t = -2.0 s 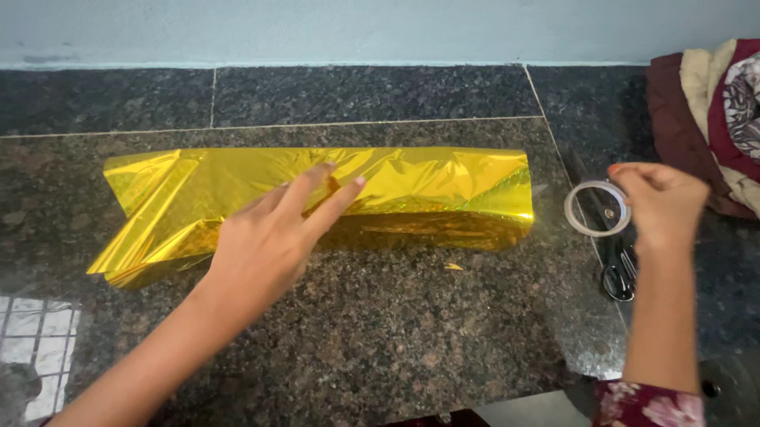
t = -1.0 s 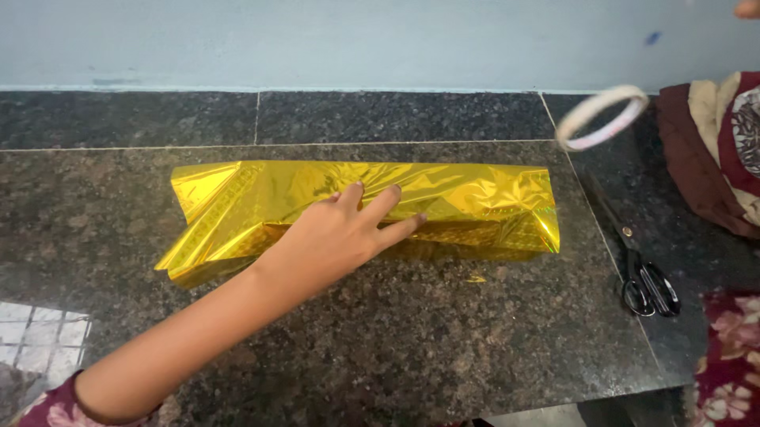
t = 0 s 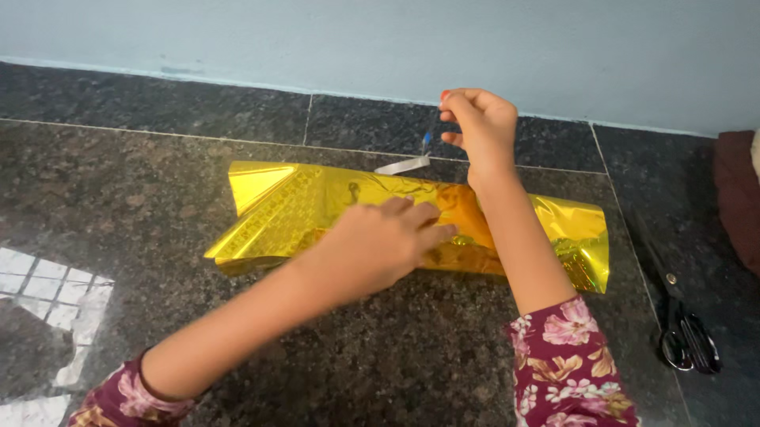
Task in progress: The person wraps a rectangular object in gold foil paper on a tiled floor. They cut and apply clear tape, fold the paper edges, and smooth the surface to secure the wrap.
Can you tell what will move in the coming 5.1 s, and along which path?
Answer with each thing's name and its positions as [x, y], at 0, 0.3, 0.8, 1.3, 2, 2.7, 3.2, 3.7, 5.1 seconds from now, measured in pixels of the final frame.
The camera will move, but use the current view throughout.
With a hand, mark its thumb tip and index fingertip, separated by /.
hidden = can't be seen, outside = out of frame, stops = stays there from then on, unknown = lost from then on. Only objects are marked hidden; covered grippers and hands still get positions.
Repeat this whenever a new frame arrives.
roll of clear tape: [403, 166] [406, 159] [417, 156] [439, 165] [440, 168] [442, 169] [447, 165] [441, 171] [441, 171]
black scissors: [677, 306] [677, 306] [677, 306] [677, 306] [677, 306] [677, 306] [676, 305] [645, 263] [564, 239]
left hand: [427, 257]/[450, 227] [448, 85]/[440, 73] [444, 94]/[453, 79] [455, 107]/[468, 96] [466, 117]/[482, 103] [465, 126]/[482, 114] [464, 118]/[490, 96] [461, 130]/[488, 102] [461, 141]/[490, 115]
right hand: [449, 99]/[442, 102] [455, 92]/[445, 99] [478, 91]/[473, 92] [487, 93]/[485, 95] [518, 80]/[491, 85] [677, 311]/[708, 315] [667, 338]/[690, 329] [674, 294]/[657, 284] [606, 299]/[600, 268]

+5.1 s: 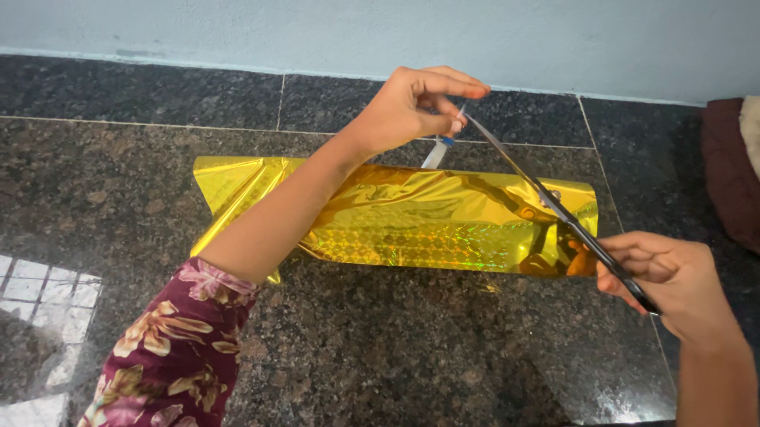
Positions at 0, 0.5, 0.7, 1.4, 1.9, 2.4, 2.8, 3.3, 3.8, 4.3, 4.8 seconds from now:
black scissors: [566, 217] [563, 215] [565, 216] [617, 295] [638, 293] stops
small piece of clear tape: hidden hidden hidden hidden hidden hidden hidden [511, 131] [651, 227] [634, 248] [632, 247]
left hand: [453, 122]/[482, 94] [456, 126]/[486, 98] [457, 132]/[486, 93] [450, 124]/[481, 91] [451, 128]/[483, 94] [448, 130]/[478, 92] [447, 137]/[477, 96] [458, 154]/[484, 138] [449, 133]/[474, 121] stops
right hand: [604, 276]/[597, 245] [602, 270]/[593, 239] [607, 272]/[599, 244] [598, 326]/[621, 317] [612, 274]/[616, 269] [477, 103]/[474, 100] [477, 108]/[474, 107] [523, 146]/[523, 141] [650, 237]/[654, 236] [636, 255]/[638, 255] [631, 259]/[638, 250]

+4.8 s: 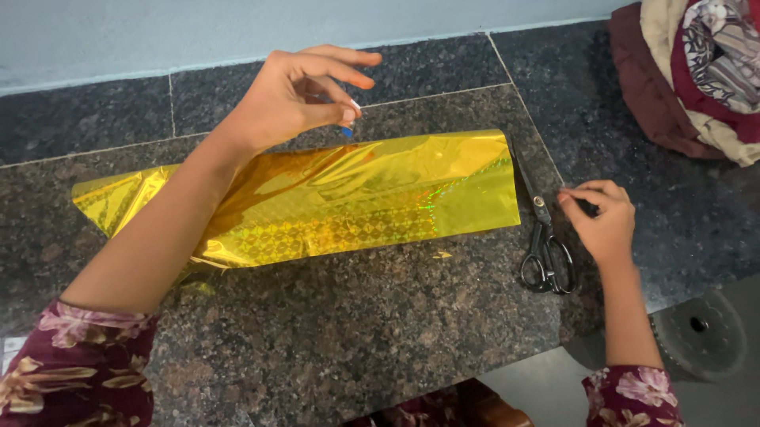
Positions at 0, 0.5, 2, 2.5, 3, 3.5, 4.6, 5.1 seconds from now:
roll of clear tape: hidden hidden [350, 145] [343, 150] [343, 147] [335, 151] [339, 154] [346, 145]
left hand: [349, 106]/[367, 88] [348, 105]/[366, 91] [342, 107]/[346, 60] [345, 91]/[333, 70] [348, 106]/[362, 82] [350, 114]/[366, 87] [353, 124]/[377, 88] [352, 106]/[372, 69]
right hand: [564, 198]/[568, 188] [569, 187]/[573, 184] [343, 102]/[351, 91] [357, 78]/[357, 87] [369, 63]/[371, 73] [373, 67]/[380, 80] [390, 63]/[374, 54] [565, 225]/[575, 221]

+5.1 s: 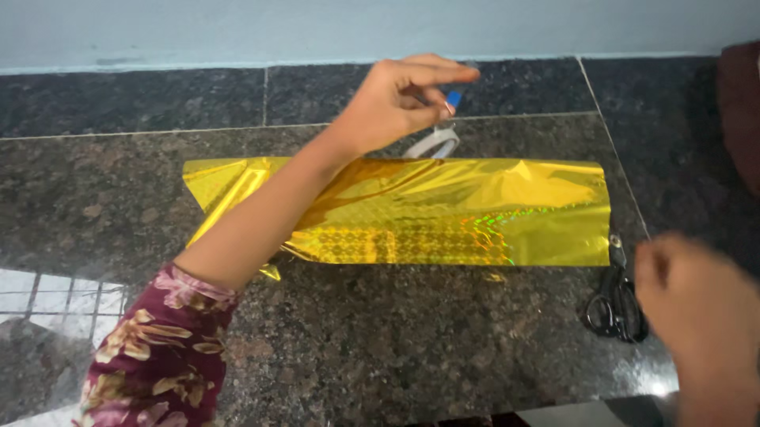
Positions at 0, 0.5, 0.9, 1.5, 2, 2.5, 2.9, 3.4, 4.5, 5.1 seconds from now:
black scissors: [616, 282] [610, 268] [634, 241] [571, 251] [597, 220] [460, 117] [452, 118] [463, 109] [466, 109] [600, 232]
left hand: [442, 108]/[472, 76] [441, 116]/[468, 82] [438, 117]/[469, 84] [443, 130]/[475, 97] [445, 125]/[478, 96] [438, 133]/[443, 133] [435, 132]/[470, 100] [440, 135]/[469, 104] [441, 143]/[474, 111] [449, 135]/[478, 100]
right hand: [642, 255]/[652, 252] [588, 302]/[615, 293] [641, 283]/[636, 282] [583, 331]/[593, 299] [559, 309]/[577, 267] [462, 189]/[493, 168] [456, 189]/[488, 167] [467, 184]/[497, 163] [468, 183]/[487, 163] [630, 322]/[642, 293]

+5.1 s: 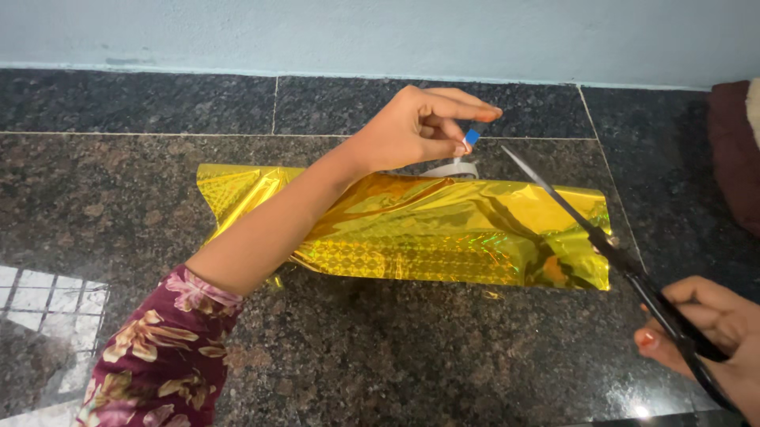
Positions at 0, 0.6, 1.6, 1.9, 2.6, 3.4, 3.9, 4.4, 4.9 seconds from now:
black scissors: [608, 249] [589, 240] [573, 241] [571, 238] [569, 236] [560, 228] stops
left hand: [465, 149]/[496, 117] [464, 153]/[498, 126] [464, 154]/[498, 132] [465, 156]/[496, 135] [466, 157]/[498, 139] [467, 158]/[498, 140] [469, 165]/[500, 142] [467, 166]/[500, 145] [465, 166]/[498, 153]
right hand: [637, 339]/[649, 312] [609, 316]/[628, 299] [602, 312]/[603, 287] [599, 306]/[602, 286] [599, 304]/[599, 284] [592, 294]/[592, 274] [592, 285]/[590, 269] [594, 290]/[591, 270] [593, 291]/[593, 275]

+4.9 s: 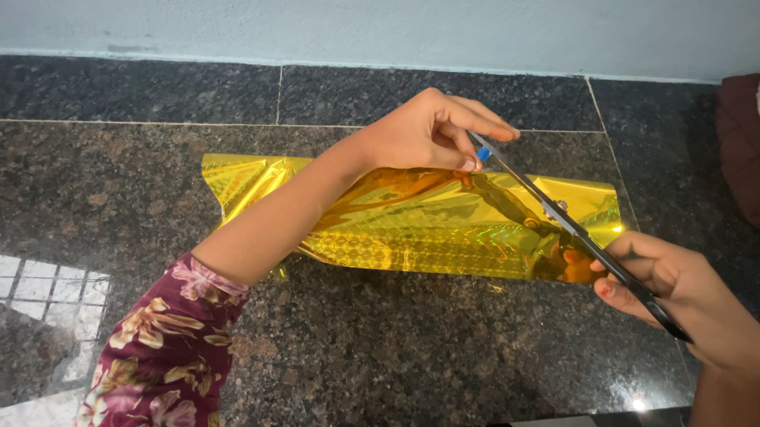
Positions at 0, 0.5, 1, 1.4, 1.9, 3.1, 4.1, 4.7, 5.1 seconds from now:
roll of clear tape: [452, 162] [447, 156] [443, 150] [452, 146] [447, 146] [456, 151] [274, 98] [208, 121] [176, 122]
black scissors: [570, 224] [570, 229] [688, 275] [625, 317] [606, 313] [606, 313] [606, 313] hidden hidden
left hand: [472, 160]/[507, 146] [476, 164]/[516, 126] [458, 115]/[480, 66] [453, 106]/[465, 46] [454, 110]/[482, 46] [470, 122]/[488, 107] [261, 85]/[248, 66] [179, 168]/[182, 136] [118, 114]/[113, 103]
right hand: [600, 287]/[600, 271] [599, 299]/[600, 276] [675, 333]/[702, 330] [599, 333]/[636, 336] [627, 272]/[637, 261] [530, 136]/[538, 122] [503, 206]/[521, 189] [518, 212]/[540, 194] [507, 195]/[525, 177]

